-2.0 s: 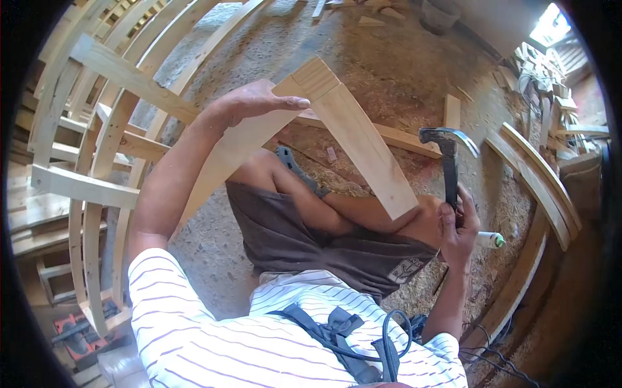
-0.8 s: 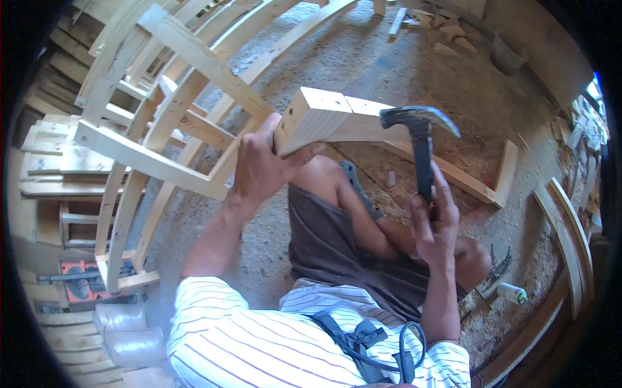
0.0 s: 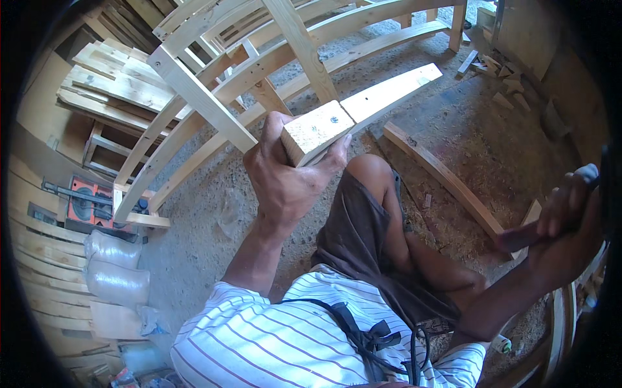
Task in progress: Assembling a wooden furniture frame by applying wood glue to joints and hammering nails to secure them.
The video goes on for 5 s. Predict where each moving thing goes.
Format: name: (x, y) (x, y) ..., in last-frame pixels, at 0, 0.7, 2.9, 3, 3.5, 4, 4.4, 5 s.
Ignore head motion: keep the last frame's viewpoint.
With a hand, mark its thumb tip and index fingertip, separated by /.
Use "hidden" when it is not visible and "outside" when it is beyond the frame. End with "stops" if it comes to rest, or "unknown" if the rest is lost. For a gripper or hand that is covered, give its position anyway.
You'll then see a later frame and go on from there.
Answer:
long curved wooden rail with end leg: (303, 150) (306, 148) (366, 135) (376, 134) (350, 131) (354, 147) (371, 135) (428, 139)
claw hammer: (573, 218) (438, 145) (581, 288) (580, 295) (544, 286) (415, 354) (416, 352) (419, 349)
left hand: (347, 141)/(307, 127) (341, 140)/(304, 129) (435, 178)/(449, 163) (436, 179)/(450, 164) (426, 170)/(438, 152) (425, 136)/(410, 130) (453, 57)/(440, 78) (366, 48)/(367, 47)
right hand: (589, 204)/(557, 169) (440, 204)/(452, 144) (578, 279)/(575, 268) (557, 272)/(557, 260) (521, 304)/(539, 293) (402, 358)/(414, 360) (448, 301)/(464, 298) (481, 253)/(498, 229)

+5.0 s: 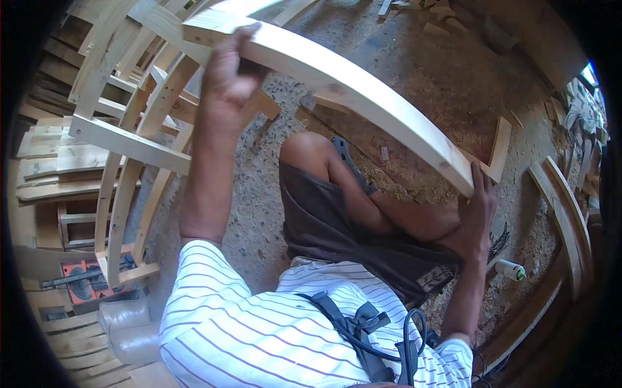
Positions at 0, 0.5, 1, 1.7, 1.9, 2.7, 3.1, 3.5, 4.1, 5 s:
long curved wooden rail with end leg: (360, 92) (372, 125) (361, 132) stops
short wooden block: (500, 149) (500, 149) (512, 149) (463, 131) (453, 143) (435, 182) (436, 189) (439, 190) (423, 170) (413, 158)
white glue bottle with green cap: (510, 270) (510, 270) (510, 270) (504, 269) (502, 273) (525, 203) (504, 190) (510, 195) (531, 232) (498, 299)
left hand: (256, 22)/(261, 20) (284, 67)/(285, 77) (276, 115)/(275, 124) (464, 149)/(455, 136) (453, 160)/(445, 145) (438, 195)/(442, 179) (440, 202)/(445, 187) (439, 203)/(445, 187) (418, 180)/(422, 160) (394, 148)/(394, 134)
right hand: (463, 193)/(474, 164) (450, 165)/(452, 156) (505, 164)/(511, 163) (503, 277)/(514, 266) (498, 284)/(508, 275) (558, 227)/(538, 171) (545, 214)/(517, 172) (548, 226)/(521, 181) (541, 231)/(531, 223) (493, 285)/(502, 283)

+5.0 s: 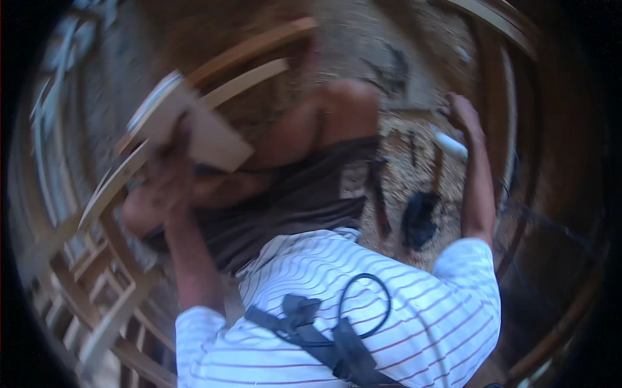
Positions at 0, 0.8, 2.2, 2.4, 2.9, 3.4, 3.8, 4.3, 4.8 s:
long curved wooden rail with end leg: (144, 153) (150, 132) (174, 48) (168, 33) (182, 35) (183, 35) (170, 42) (174, 42) (155, 44)
short wooden block: (192, 126) (319, 68) (248, 61) (254, 47) (278, 36) (281, 36) (277, 34) (289, 33) (281, 33)
left hand: (182, 130)/(177, 115) (189, 110)/(184, 97) (197, 55)/(198, 24) (180, 46)/(182, 10) (173, 62)/(176, 20) (218, 40)/(212, 7) (250, 22)/outside (255, 22)/outside (245, 19)/outside
right hand: (441, 110)/(449, 100) (363, 61)/(376, 38) (268, 57)/(264, 41) (272, 47)/(272, 25) (292, 33)/(291, 20) (293, 31)/(294, 23) (287, 35)/(287, 21) (295, 34)/(295, 19) (407, 69)/(412, 69)

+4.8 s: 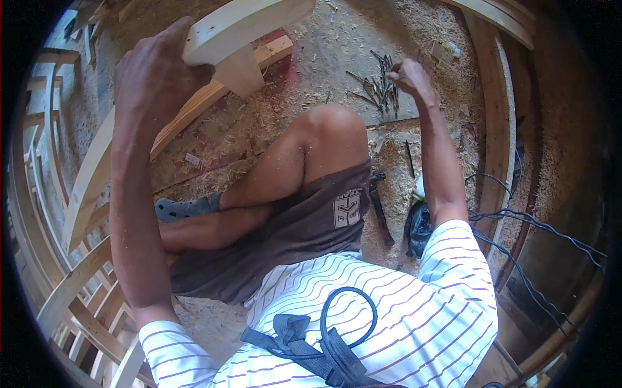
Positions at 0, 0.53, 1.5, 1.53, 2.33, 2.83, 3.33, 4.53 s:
long curved wooden rail with end leg: (112, 121) (114, 121) (113, 120) (115, 117) (121, 116) (120, 120) (132, 116) (129, 126)
left hand: (199, 66)/(196, 27) (205, 63)/(197, 32) (202, 65)/(195, 28) (204, 64)/(197, 27) (208, 62)/(199, 30) (207, 64)/(199, 30) (213, 62)/(198, 42) (214, 60)/(204, 41)
right hand: (388, 73)/(393, 71) (385, 73)/(385, 76) (384, 80)/(385, 75) (385, 82)/(386, 76) (388, 71)/(389, 71) (383, 69)/(385, 69) (385, 77)/(386, 74) (204, 14)/(205, 2)

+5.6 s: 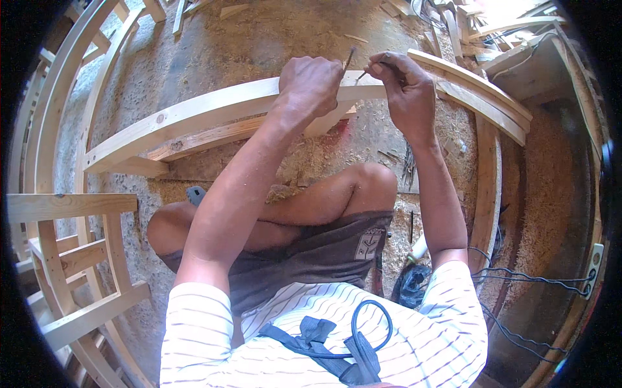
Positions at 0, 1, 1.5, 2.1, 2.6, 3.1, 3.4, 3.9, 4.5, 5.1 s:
long curved wooden rail with end leg: (233, 100) (242, 94) (227, 95) (246, 96) (237, 99) (237, 100) (245, 99) (233, 103) (232, 103) (226, 106)
claw hammer: (380, 264) (380, 264) (426, 223) (541, 142) (474, 105) (415, 97) (553, 147) (450, 122) (563, 162) (404, 107)
dark steel nail: (348, 61) hidden hidden (369, 66) (360, 64) (356, 71) (364, 71) (356, 72) (355, 84) (355, 84)
dark steel nail: (363, 75) hidden hidden (368, 88) stops
left hand: (326, 98)/(325, 80) (319, 93)/(313, 75) (321, 95)/(314, 69) (327, 95)/(324, 81) (326, 99)/(324, 81) (325, 99)/(325, 80) (329, 98)/(329, 82) (327, 98)/(319, 79) stops
right hand: (377, 67)/(374, 60) (395, 228)/(401, 221) (419, 231)/(427, 220) (506, 124)/(503, 105) (441, 119)/(455, 81) (452, 138)/(451, 115) (467, 127)/(470, 104) (449, 147)/(457, 118) (542, 132)/(525, 102) (428, 121)/(431, 96)

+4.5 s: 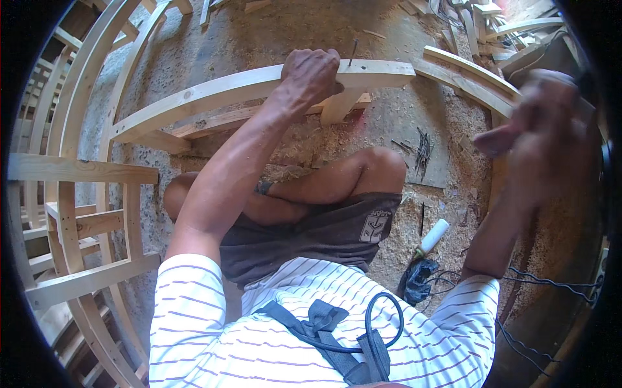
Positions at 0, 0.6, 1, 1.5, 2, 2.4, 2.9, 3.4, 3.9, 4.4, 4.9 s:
long curved wooden rail with end leg: (248, 85) (244, 88) (250, 86) (247, 92) (265, 147) (271, 174) (250, 208) (278, 131) (283, 119) stops
claw hammer: (544, 112) (396, 84) (394, 87) (404, 96) (395, 255) hidden hidden hidden hidden hidden hidden
short wooden block: (340, 105) (340, 105) (340, 105) (338, 110) (333, 121) (340, 134) (340, 106) (387, 81) (378, 84) stops
white glue bottle with green cap: (433, 237) (433, 237) (433, 237) (433, 237) (433, 237) (433, 237) (433, 237) (433, 237) (433, 237) (435, 225) (336, 64)
dark steel nail: (353, 53) (353, 53) (353, 53) (348, 73) (350, 129) (360, 168) hidden hidden hidden hidden hidden
dark steel nail: (364, 68) (364, 68) (364, 68) (365, 97) (365, 132) (371, 170) hidden hidden hidden hidden hidden
left hand: (334, 86)/(320, 69) (335, 83)/(322, 65) (338, 88)/(324, 69) (333, 90)/(320, 73) (307, 148)/(305, 121) (158, 146)/(145, 137) (117, 180)/(96, 156) (174, 142)/(167, 134) (149, 123)/(135, 109) (196, 111)/(178, 87) (170, 105)/(148, 108)
right hand: (521, 88)/(504, 66) (422, 98)/(425, 75) (424, 115)/(423, 93) (414, 116)/(412, 87) (394, 258)/(405, 249) (379, 113)/(388, 107) (365, 142)/(390, 94) (369, 106)/(381, 92) (433, 173)/(448, 163) (437, 227)/(451, 222) (460, 62)/(422, 40)

